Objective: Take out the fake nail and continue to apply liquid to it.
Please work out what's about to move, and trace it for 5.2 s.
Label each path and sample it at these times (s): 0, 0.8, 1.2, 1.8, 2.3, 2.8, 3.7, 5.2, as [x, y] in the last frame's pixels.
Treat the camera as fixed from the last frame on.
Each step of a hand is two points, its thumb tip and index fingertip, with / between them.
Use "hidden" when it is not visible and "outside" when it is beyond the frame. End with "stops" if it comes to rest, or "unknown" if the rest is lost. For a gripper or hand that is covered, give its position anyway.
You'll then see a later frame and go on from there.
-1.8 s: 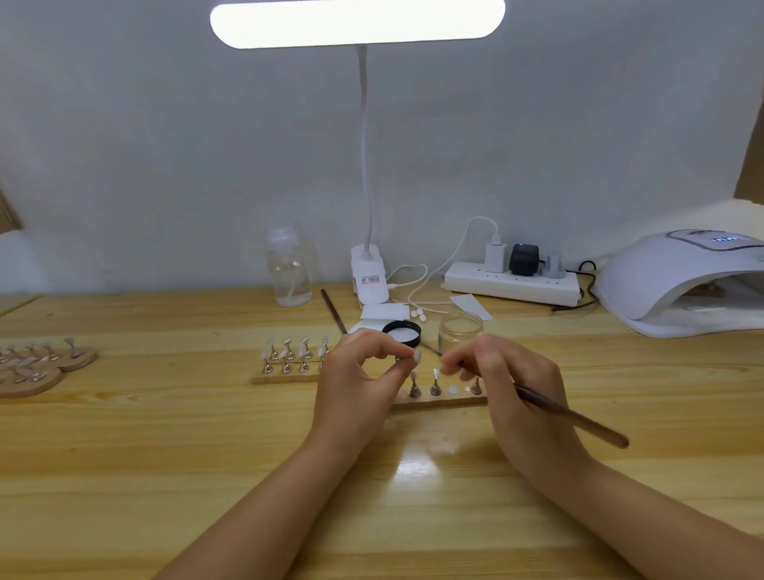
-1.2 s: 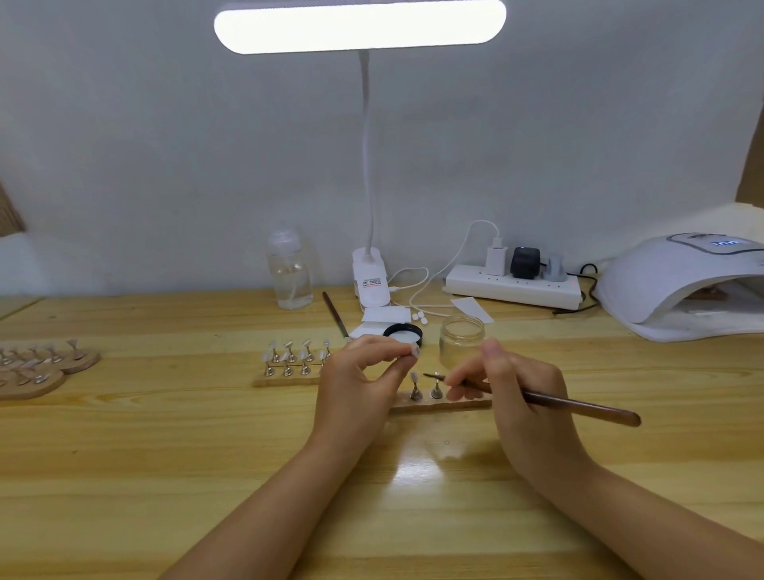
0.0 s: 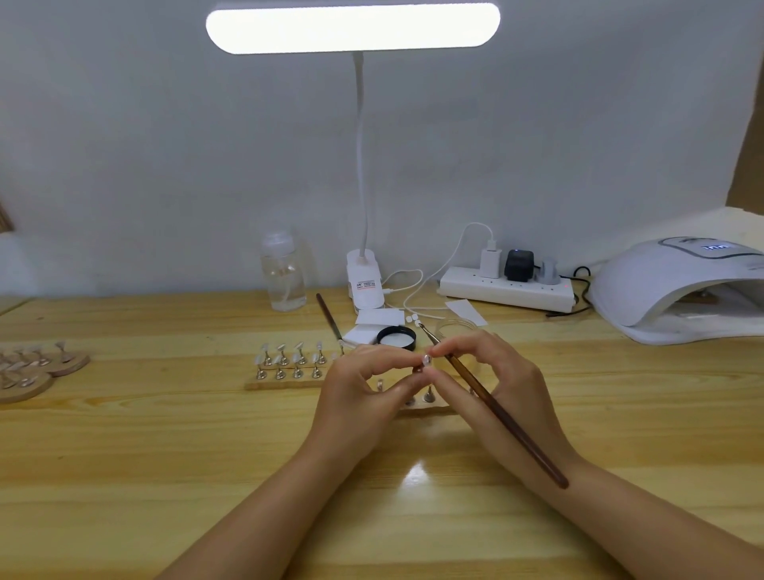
brown-handled nail brush: [493, 404] [516, 401] [531, 402] [509, 411] [529, 380] [506, 278] [536, 276] [527, 398]
fake nail on a metal stand: [426, 361] [451, 389] stops
fake nail on a metal stand: hidden hidden [466, 388] [447, 364] [418, 356] [411, 356] stops
left hand: [437, 376]/[441, 351] [435, 402]/[421, 344] [430, 399]/[420, 340] [444, 391]/[439, 343] [421, 365]/[426, 368] [409, 365]/[416, 361] [410, 363]/[416, 358] [407, 364]/[419, 354]
right hand: [423, 369]/[428, 351] [449, 384]/[453, 370] [464, 386]/[463, 373] [442, 369]/[443, 356] [454, 340]/[447, 334] [453, 283]/[480, 300] [491, 266]/[510, 291] [464, 342]/[435, 376]

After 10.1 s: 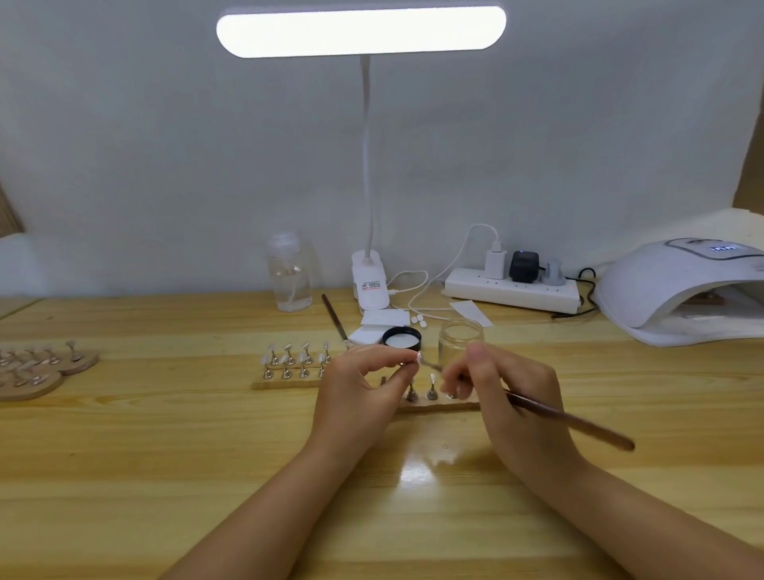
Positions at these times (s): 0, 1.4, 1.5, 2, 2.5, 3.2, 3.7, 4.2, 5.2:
brown-handled nail brush: [529, 404] [534, 387] [530, 385] [530, 382] [535, 389] [527, 390] [524, 394] [536, 394] [537, 394]
right hand: [471, 343]/[441, 378] [484, 329]/[444, 368] [479, 330]/[439, 371] [483, 323]/[443, 363] [479, 333]/[442, 372] [466, 332]/[440, 380] [476, 337]/[436, 374] [490, 335]/[446, 361] [479, 337]/[443, 375]

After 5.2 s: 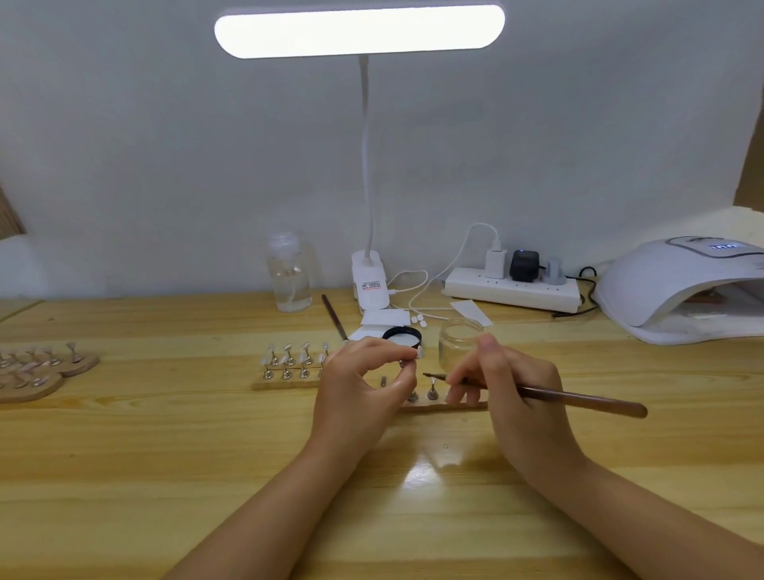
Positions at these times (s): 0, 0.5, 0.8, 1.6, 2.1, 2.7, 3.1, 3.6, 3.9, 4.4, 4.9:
brown-handled nail brush: [537, 393] [542, 386] [499, 387] [489, 394] [530, 379] [531, 387] [539, 388] [534, 396] [553, 388] [560, 384] [564, 377]
fake nail on a metal stand: [418, 353] [412, 350] [419, 350] [430, 359] [470, 367] [474, 387] [472, 383] [471, 379] stops
left hand: [413, 364]/[426, 355] [412, 360]/[422, 357] [416, 359]/[426, 348] [426, 368]/[442, 343] [405, 391]/[414, 322] [408, 406]/[411, 365] [406, 402]/[413, 377] stops
right hand: [479, 337]/[443, 375] [499, 312]/[457, 351] [427, 359]/[437, 340] [423, 365]/[437, 346] [463, 367]/[471, 352] [462, 375]/[473, 365] [480, 336]/[440, 362] [478, 345]/[449, 377] [499, 333]/[464, 371] [506, 334]/[477, 389] [523, 328]/[488, 373]

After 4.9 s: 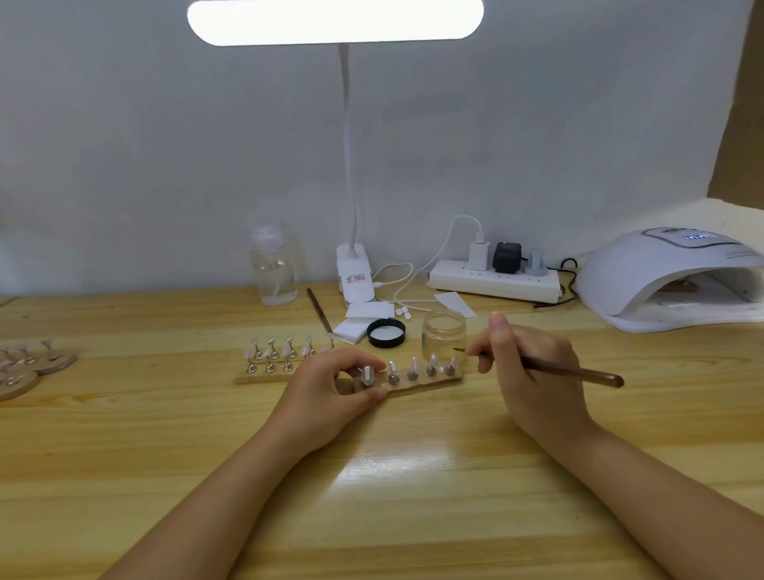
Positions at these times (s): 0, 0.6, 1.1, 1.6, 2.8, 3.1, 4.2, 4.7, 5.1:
brown-handled nail brush: [540, 365] [480, 394] [495, 388] [509, 379] [496, 385] [504, 379] [513, 384] [537, 345] [505, 361]
fake nail on a metal stand: [393, 373] [394, 372] [402, 411] [402, 411] [385, 356] [388, 358] stops
left hand: [387, 389]/[392, 367] [387, 389]/[394, 372] [391, 392]/[395, 376] [397, 395]/[397, 341] [394, 365]/[400, 357] [400, 363]/[406, 354] [399, 370]/[411, 361] [395, 363]/[397, 363] [402, 366]/[399, 364]
right hand: [500, 317]/[467, 362] [422, 351]/[404, 369] [441, 336]/[416, 362] [459, 329]/[430, 357] [438, 330]/[409, 352] [449, 325]/[410, 356] [454, 333]/[422, 384] [491, 297]/[486, 294] [500, 342]/[474, 311]

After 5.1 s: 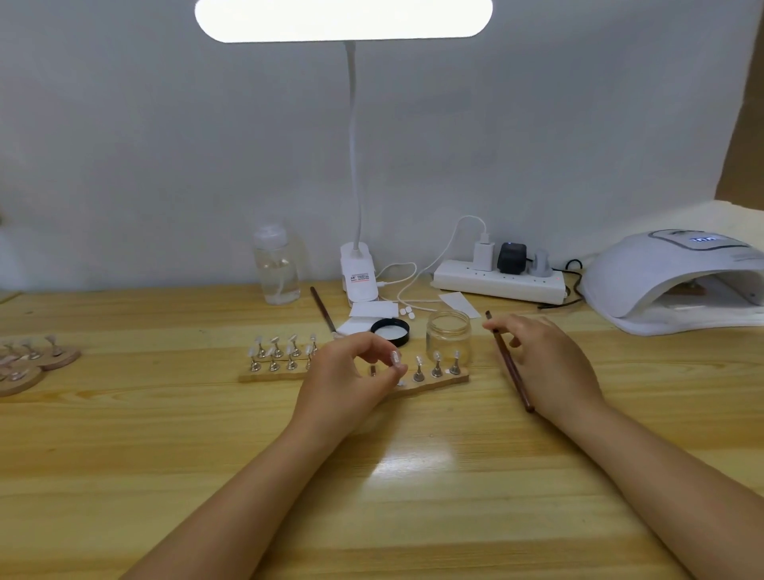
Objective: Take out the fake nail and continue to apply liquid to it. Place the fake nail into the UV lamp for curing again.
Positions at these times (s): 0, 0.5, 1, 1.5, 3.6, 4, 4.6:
brown-handled nail brush: [510, 362] [491, 377] stops
wooden strip holding five nail stands: [418, 384] [418, 384] [418, 382] [469, 354] [699, 283] [691, 281] [687, 279]
fake nail on a metal stand: [437, 365] [437, 365] [442, 365] [512, 332] [751, 258] [741, 258] [740, 254]
fake nail on a metal stand: [455, 364] [455, 364] [461, 365] [519, 333] [753, 280] [743, 278] [739, 275]
fake nail on a metal stand: [395, 361] [396, 372] [396, 371] [435, 346] [665, 274] [656, 274] [653, 272]
left hand: [406, 366]/[404, 364] [417, 379]/[406, 335] [402, 387]/[397, 346] [445, 370]/[431, 320] [655, 284]/[641, 269] [649, 284]/[634, 268] [644, 283]/[631, 266]
right hand: [505, 343]/[479, 311] [489, 342]/[466, 327] [457, 369]/[452, 363] [504, 358]/[493, 334] [735, 311]/[739, 310] [731, 299]/[732, 308] [729, 298]/[745, 313]

